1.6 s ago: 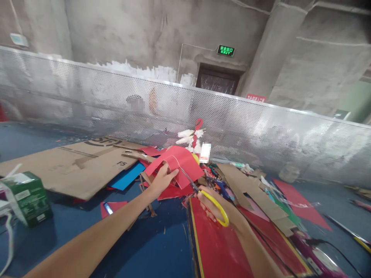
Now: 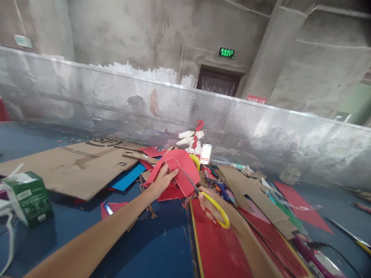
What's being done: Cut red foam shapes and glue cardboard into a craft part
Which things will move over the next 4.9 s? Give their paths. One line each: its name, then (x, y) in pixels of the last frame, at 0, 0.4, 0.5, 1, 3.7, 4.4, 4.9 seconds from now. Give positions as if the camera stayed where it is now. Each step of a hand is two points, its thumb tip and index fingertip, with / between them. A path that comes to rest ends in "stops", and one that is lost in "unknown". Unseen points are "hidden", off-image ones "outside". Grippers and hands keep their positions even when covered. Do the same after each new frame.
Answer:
left hand: (180, 169)/(178, 166) (181, 170)/(179, 166) (183, 171)/(180, 168) (182, 170)/(180, 168) (181, 170)/(179, 176) (181, 171)/(179, 174) (179, 168)/(178, 170)

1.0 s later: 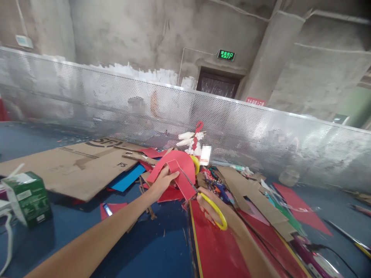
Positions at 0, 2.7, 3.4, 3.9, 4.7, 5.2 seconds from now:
yellow-handled scissors: (206, 201) hidden hidden hidden (209, 189) (221, 185)
left hand: (182, 171)/(180, 169) (181, 171)/(179, 177) (181, 172)/(179, 175) (179, 169)/(178, 172) (178, 167)/(179, 166) (175, 169)/(180, 173)

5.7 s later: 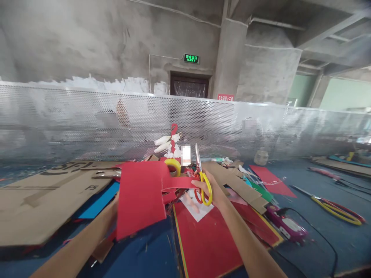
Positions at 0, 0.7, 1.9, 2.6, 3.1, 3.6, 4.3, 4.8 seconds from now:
yellow-handled scissors: (202, 179) (202, 182) (202, 179) (200, 179) (204, 176) (208, 199) (202, 200) (205, 199)
large notched red foam sheet: (142, 196) (152, 224) (152, 235) (152, 235) (151, 229) (153, 214) (156, 212) (155, 210)
right hand: (192, 181)/(197, 175) (192, 185)/(194, 175) (192, 182)/(195, 172) (191, 182)/(194, 173) (197, 174)/(200, 172) (205, 207)/(199, 204) (203, 204)/(199, 200) (209, 210)/(198, 206)

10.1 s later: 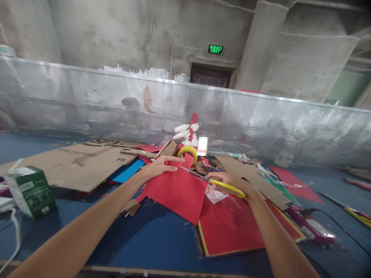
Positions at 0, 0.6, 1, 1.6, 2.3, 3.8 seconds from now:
yellow-handled scissors: (216, 182) (215, 182) (215, 183) (216, 183) (229, 195) (238, 211)
large notched red foam sheet: (176, 191) (176, 189) (177, 191) (177, 192) (177, 193) (222, 163)
left hand: (178, 170)/(184, 161) (178, 170)/(184, 161) (178, 170)/(184, 161) (178, 171)/(184, 162) (176, 171)/(182, 162) (176, 186)/(180, 176)
right hand: (209, 187)/(207, 184) (209, 186)/(205, 182) (209, 188)/(205, 182) (209, 188)/(206, 183) (226, 194)/(227, 189) (225, 158)/(223, 157)

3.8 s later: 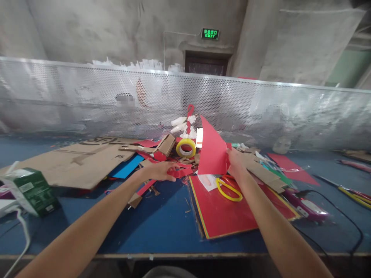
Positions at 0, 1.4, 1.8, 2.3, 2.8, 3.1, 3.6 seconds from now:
large notched red foam sheet: (212, 151) (216, 171) (219, 173) (219, 176) (222, 180) stops
cut red foam strips: (180, 171) (170, 175) (171, 174) (169, 158) (174, 159) (184, 171) (193, 173)
left hand: (175, 179)/(180, 169) (166, 174)/(167, 173) (167, 173)/(168, 172) (169, 154)/(168, 149) (178, 155)/(174, 149) (187, 167)/(187, 159) (191, 170)/(186, 171)
right hand: (223, 148)/(220, 147) (223, 149)/(220, 147) (226, 154)/(225, 150) (225, 160)/(226, 154) (228, 157)/(228, 152) (205, 156)/(203, 149) (197, 160)/(197, 156)

